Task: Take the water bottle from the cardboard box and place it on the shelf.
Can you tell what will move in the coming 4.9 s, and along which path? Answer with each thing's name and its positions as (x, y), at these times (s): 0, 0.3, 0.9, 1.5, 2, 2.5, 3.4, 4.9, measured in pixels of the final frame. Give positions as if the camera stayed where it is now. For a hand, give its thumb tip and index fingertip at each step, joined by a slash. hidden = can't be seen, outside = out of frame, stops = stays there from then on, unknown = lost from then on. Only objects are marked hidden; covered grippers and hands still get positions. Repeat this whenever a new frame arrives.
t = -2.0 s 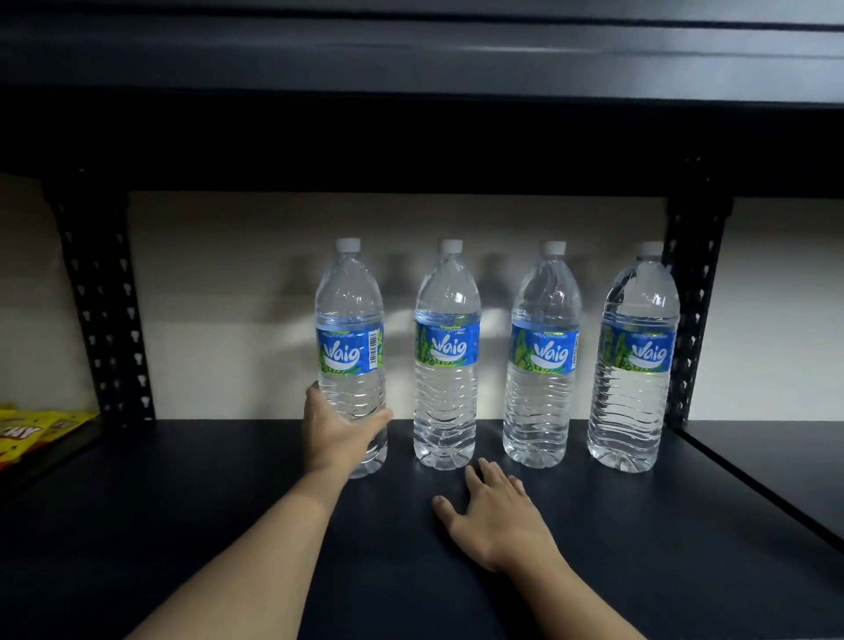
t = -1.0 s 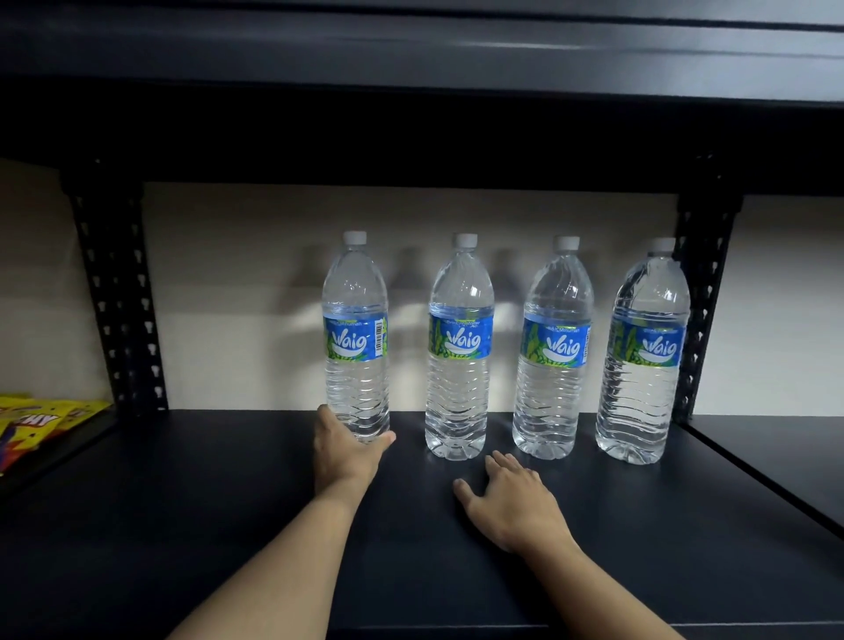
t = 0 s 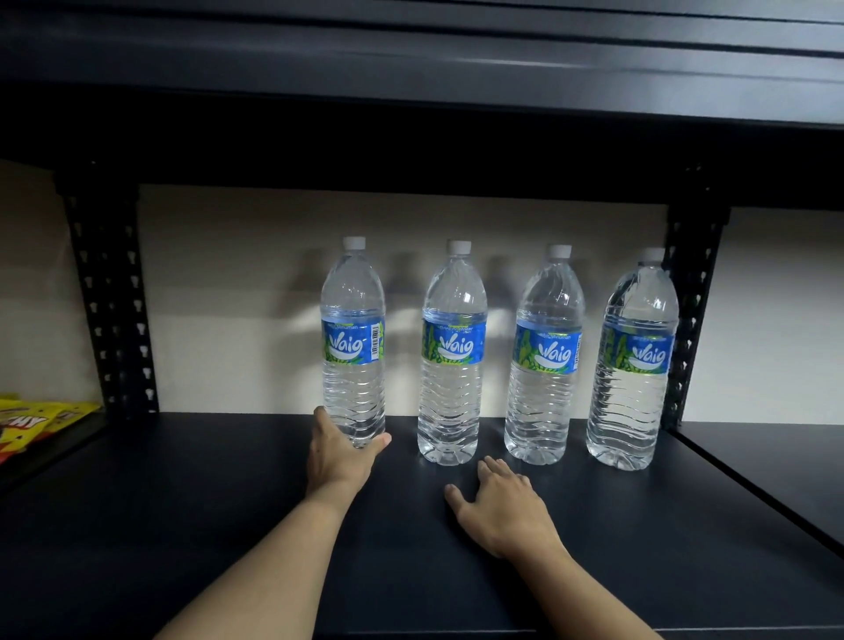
clear water bottle with blue label: hidden hidden outside outside outside outside outside (119, 456)
left hand: (389, 436)/(336, 415) (388, 445)/(332, 415) outside outside outside outside outside (47, 457)/outside
right hand: (449, 483)/(481, 459) (449, 482)/(481, 462) outside/(449, 592) outside outside outside outside (80, 493)/(200, 426)

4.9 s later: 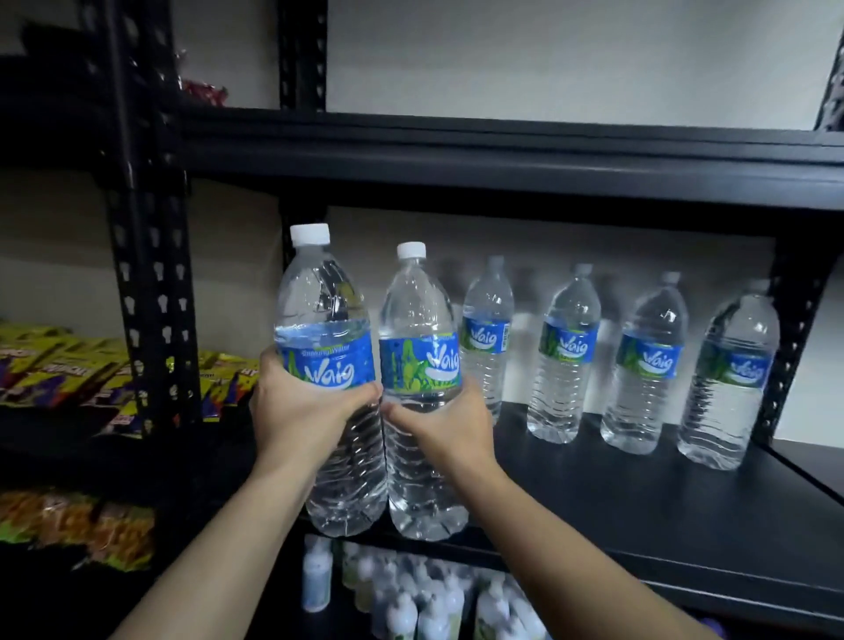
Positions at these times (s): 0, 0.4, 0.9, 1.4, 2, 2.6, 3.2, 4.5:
clear water bottle with blue label: (422, 389) (411, 322) (408, 339) stops
clear water bottle with blue label: (331, 383) (328, 338) (337, 348) (334, 340) (340, 339) (350, 317) (340, 329) (342, 325)
left hand: (384, 385)/(312, 351) (376, 345)/(316, 314) (377, 356)/(321, 324) (370, 349)/(319, 317) (374, 350)/(322, 318) (376, 329)/(340, 307) (361, 370)/(315, 347) (355, 384)/(328, 358)
right hand: (379, 410)/(423, 382) (382, 340)/(425, 325) (376, 355)/(419, 341) (374, 384)/(423, 363) (408, 431)/(420, 421) (413, 436)/(425, 416) (412, 436)/(424, 420) (415, 432)/(429, 427)

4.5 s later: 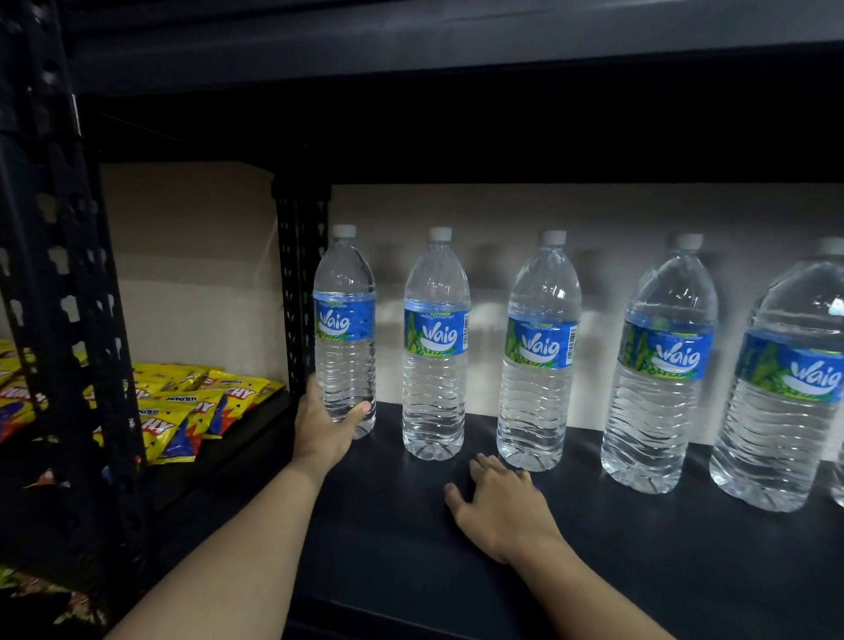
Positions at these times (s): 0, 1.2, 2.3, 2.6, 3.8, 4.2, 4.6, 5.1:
left hand: (368, 408)/(334, 375) (366, 417)/(340, 381) outside unknown
right hand: (449, 480)/(467, 469) (405, 436)/(454, 423) outside unknown

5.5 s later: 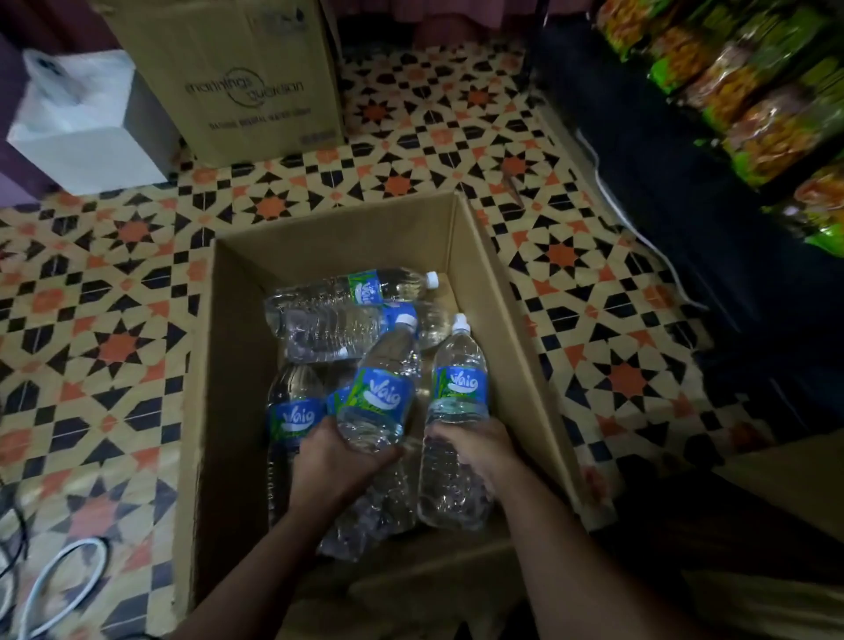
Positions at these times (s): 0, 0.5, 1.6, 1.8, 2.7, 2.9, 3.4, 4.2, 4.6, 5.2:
clear water bottle with blue label: (458, 420) (558, 359) hidden hidden hidden hidden hidden hidden hidden hidden
clear water bottle with blue label: (373, 429) (420, 297) hidden hidden hidden hidden hidden hidden hidden hidden
left hand: (404, 449)/(357, 431) (475, 348)/(408, 310) unknown
right hand: (419, 432)/(444, 435) (483, 399)/(562, 336) unknown

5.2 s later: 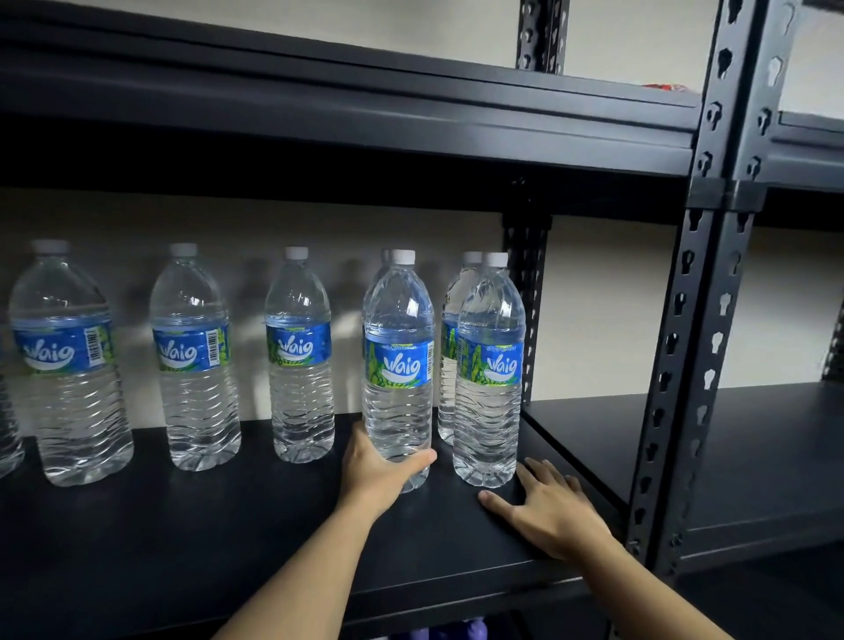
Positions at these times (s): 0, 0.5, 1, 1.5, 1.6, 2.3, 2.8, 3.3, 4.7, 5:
left hand: (433, 455)/(387, 430) (432, 457)/(392, 433) (435, 492)/(365, 428) (272, 556)/(270, 549) outside/(124, 639) unknown
right hand: (482, 492)/(513, 458) (482, 491)/(509, 458) (482, 490)/(516, 463) (450, 559)/(446, 551) (351, 612)/(355, 588) unknown

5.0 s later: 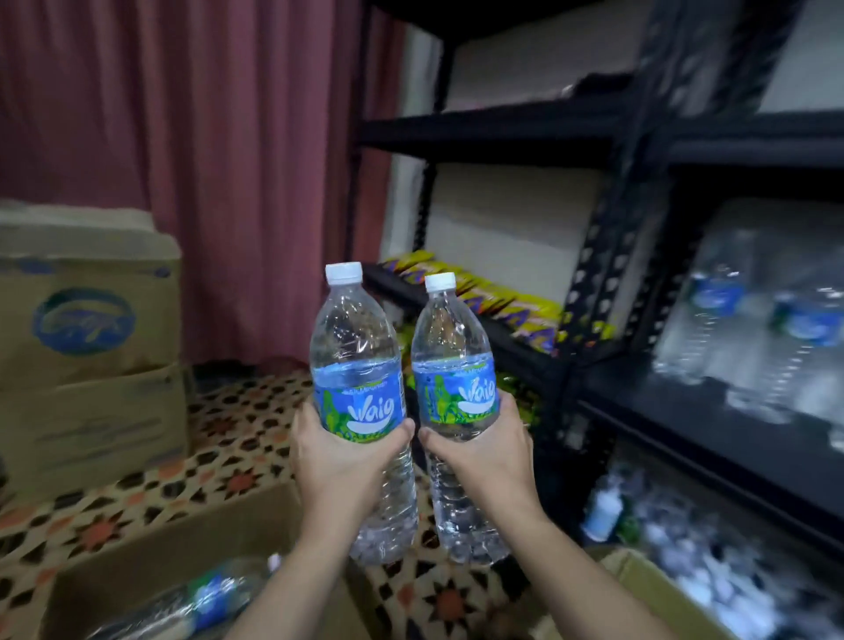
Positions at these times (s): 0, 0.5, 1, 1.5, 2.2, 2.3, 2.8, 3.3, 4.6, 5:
clear water bottle with blue label: (458, 417) outside outside outside outside outside outside stops
clear water bottle with blue label: (363, 414) (820, 392) outside outside outside outside outside outside outside outside
left hand: (414, 427)/(351, 399) outside/(736, 371) outside outside outside outside outside outside outside outside
right hand: (418, 433)/(471, 393) (825, 425)/outside outside outside outside outside outside outside outside outside

